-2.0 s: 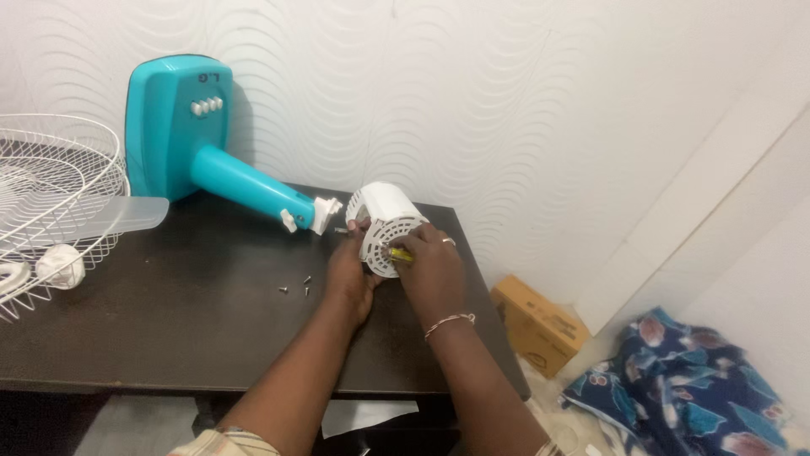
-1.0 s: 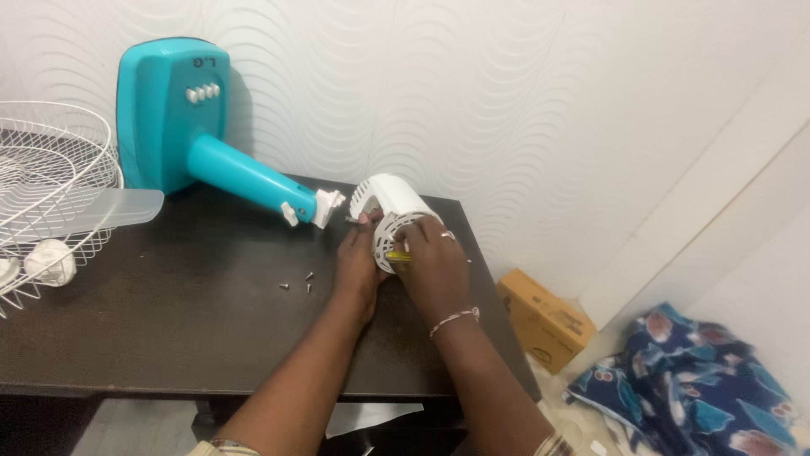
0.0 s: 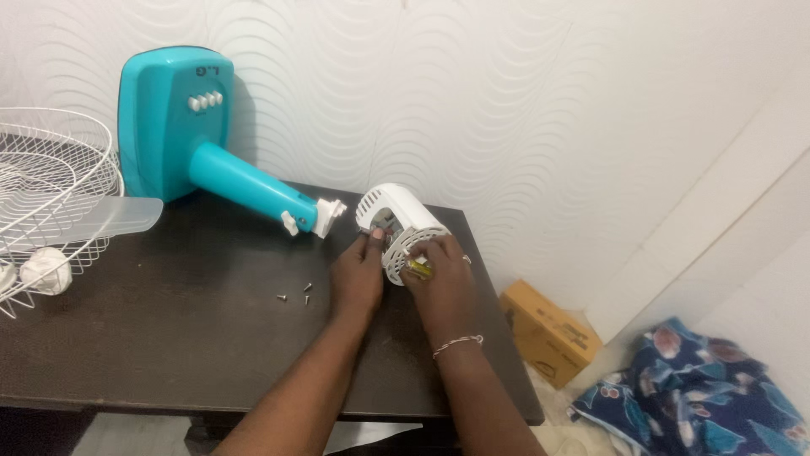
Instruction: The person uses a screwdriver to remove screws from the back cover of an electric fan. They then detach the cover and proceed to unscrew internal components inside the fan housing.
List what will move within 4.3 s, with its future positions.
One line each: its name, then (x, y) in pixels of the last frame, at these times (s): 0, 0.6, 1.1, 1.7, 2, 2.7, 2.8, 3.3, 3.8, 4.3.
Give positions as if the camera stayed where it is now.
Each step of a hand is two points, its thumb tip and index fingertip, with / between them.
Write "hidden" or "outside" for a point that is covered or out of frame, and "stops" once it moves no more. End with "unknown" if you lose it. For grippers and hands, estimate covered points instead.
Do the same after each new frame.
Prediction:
white fan motor housing: (400, 229) (401, 230) (396, 229) (390, 230) (386, 233) (379, 241) stops
yellow screwdriver: (419, 267) (421, 274) (415, 269) (401, 279) (410, 283) (396, 316) (394, 317) (435, 286) (446, 280) (452, 275)
small silver screw: hidden hidden hidden hidden hidden (382, 287) (378, 282) (279, 297) (289, 301) hidden
left hand: (377, 232)/(385, 240) (378, 227)/(385, 236) (369, 233)/(368, 236) (361, 241)/(350, 245) (357, 253)/(343, 262) (370, 296)/(377, 281) (375, 287)/(383, 278) (270, 294)/(276, 278) (280, 300)/(278, 279) (361, 289)/(350, 261)
right hand: (401, 275)/(414, 260) (406, 269)/(421, 261) (400, 272)/(415, 258) (386, 284)/(407, 265) (393, 283)/(415, 267) (373, 289)/(391, 279) (373, 290)/(391, 280) (418, 276)/(436, 261) (430, 271)/(443, 263) (441, 265)/(448, 262)

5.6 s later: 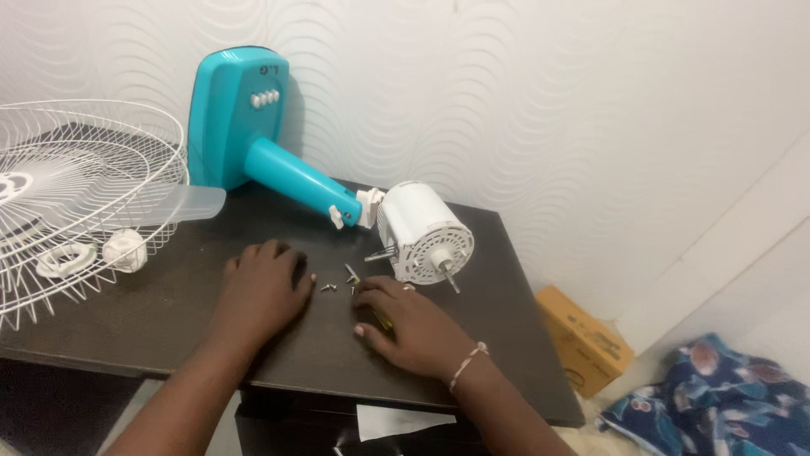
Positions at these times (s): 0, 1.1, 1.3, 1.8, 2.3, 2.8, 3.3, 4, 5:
white fan motor housing: (425, 232) (419, 231) (420, 235) (427, 237) (431, 244) (437, 246) (439, 238) (425, 207) (425, 207)
yellow screwdriver: (376, 310) (328, 279) stops
teal fan base with black underside: (239, 120) (239, 120) (239, 120) (239, 120) (239, 120) (239, 120) (239, 120) (239, 120) (273, 140)
left hand: (309, 278)/(297, 260) (393, 264)/(377, 245) (399, 265)/(379, 239) (406, 272)/(380, 247) (410, 286)/(382, 245) (406, 273)/(390, 237) (348, 230)/(344, 222) (280, 219)/(257, 202) (283, 218)/(247, 199)
right hand: (358, 331)/(359, 306) (447, 253)/(463, 230) (441, 257)/(457, 232) (425, 264)/(459, 231) (424, 267)/(468, 243) (431, 271)/(469, 253) (438, 269)/(481, 259) (443, 249)/(472, 233) (367, 203)/(365, 196)

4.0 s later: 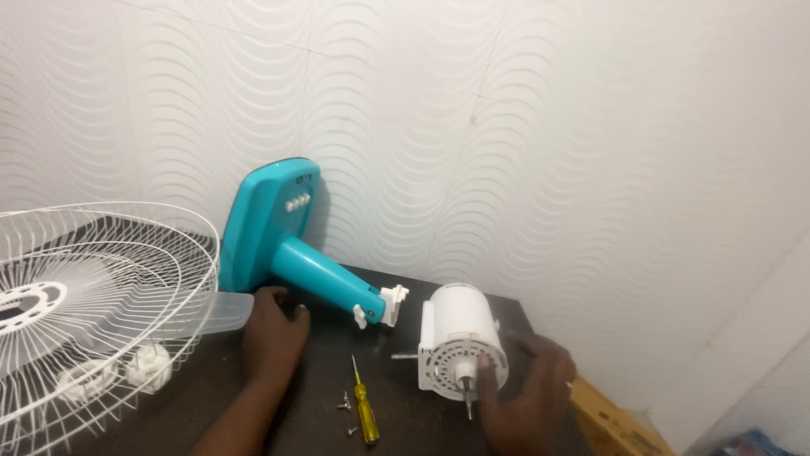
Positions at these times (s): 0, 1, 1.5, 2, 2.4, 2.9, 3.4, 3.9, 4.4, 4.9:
white fan motor housing: (461, 339) (461, 339) (461, 339) (448, 337) (450, 330) (463, 356) stops
yellow screwdriver: (363, 403) (363, 403) (363, 403) (363, 403) (363, 403) (363, 403) (363, 403) (363, 403) (363, 403) (380, 409)
teal fan base with black underside: (271, 225) (300, 235) (323, 244) (333, 250) (361, 277) (355, 279) (346, 291) (350, 309) (332, 317) (322, 316)
left hand: (303, 310)/(280, 292) (307, 311)/(271, 292) (322, 304)/(283, 281) (344, 312)/(309, 273) (367, 325)/(348, 319) (341, 315)/(338, 317) (321, 296)/(264, 267) (309, 315)/(270, 280) (317, 271)/(294, 224) (361, 284)/(368, 225)
right hand: (477, 354)/(505, 335) (390, 287)/(387, 279) (393, 293)/(398, 270) (437, 321)/(460, 304) (426, 312)/(440, 302) (365, 324)/(394, 303) (394, 326)/(418, 280) (401, 360)/(436, 306) (389, 371)/(408, 323) (362, 412)/(388, 381)

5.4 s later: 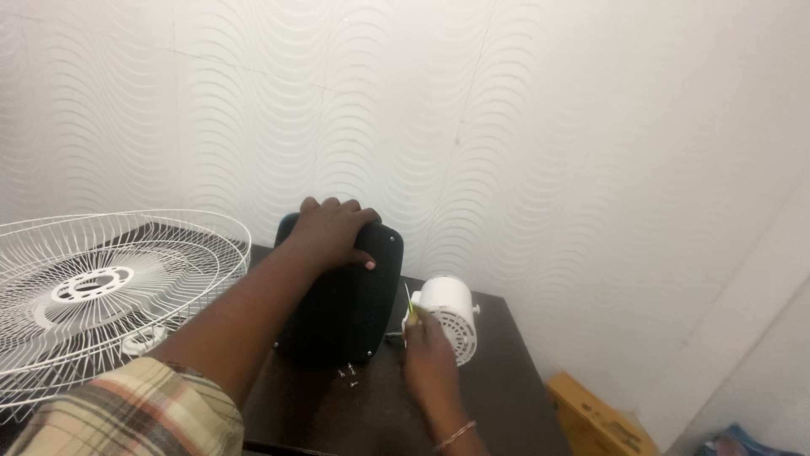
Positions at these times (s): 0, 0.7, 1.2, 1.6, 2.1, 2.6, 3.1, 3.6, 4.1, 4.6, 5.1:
yellow screwdriver: (413, 312) (399, 258) (400, 258) (399, 260) (402, 262) (416, 254) (413, 239) (408, 242) (403, 246) (409, 244) (415, 242)
right hand: (413, 324)/(412, 312) (406, 262)/(392, 252) (407, 261)/(393, 254) (408, 262)/(395, 255) (410, 263)/(397, 254) (412, 257)/(421, 251) (399, 237)/(411, 226) (391, 258)/(377, 245) (387, 244)/(395, 233) (402, 256)/(400, 233) (405, 246)/(413, 236)

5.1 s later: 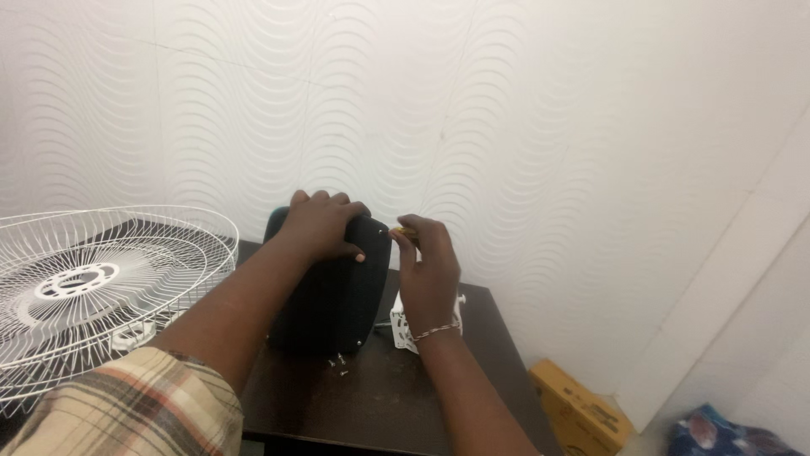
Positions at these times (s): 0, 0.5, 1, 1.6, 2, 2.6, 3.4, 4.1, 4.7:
yellow screwdriver: (404, 232) (402, 237) (400, 242) hidden hidden (378, 243) (392, 256) (386, 246) (392, 241)
right hand: (394, 235)/(402, 226) (400, 253)/(388, 229) (388, 243)/(390, 229) (391, 230)/(401, 263) (372, 255)/(382, 257) (378, 246)/(374, 235) (383, 254)/(389, 238) (379, 249)/(380, 231) (389, 242)/(394, 227)

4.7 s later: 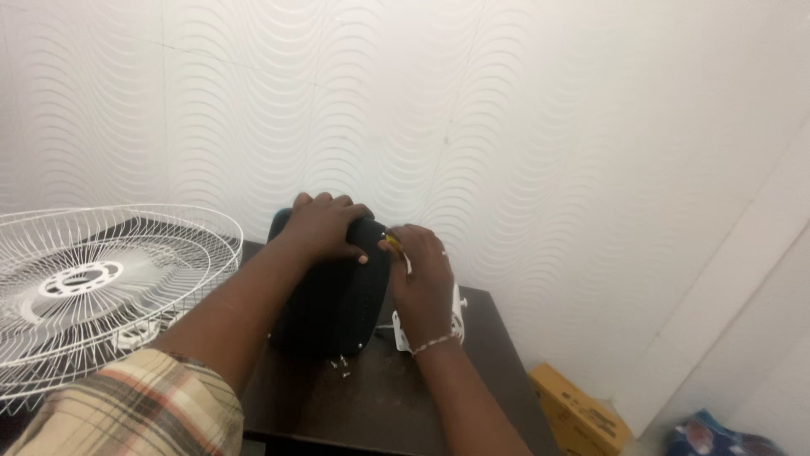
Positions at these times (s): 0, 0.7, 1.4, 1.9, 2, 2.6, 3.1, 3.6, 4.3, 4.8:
left hand: (363, 265)/(367, 219) (365, 264)/(367, 220) (362, 265)/(366, 221) (364, 263)/(367, 224) (364, 264)/(368, 218) (363, 268)/(368, 222) (373, 264)/(367, 220) (378, 248)/(368, 218) (379, 243)/(381, 233) (388, 246)/(386, 234)
right hand: (390, 242)/(394, 227) (379, 259)/(373, 239) (383, 256)/(367, 221) (379, 257)/(365, 228) (382, 259)/(369, 224) (398, 248)/(396, 219) (405, 253)/(405, 223) (396, 239)/(395, 231) (390, 239)/(391, 230) (394, 246)/(393, 239)

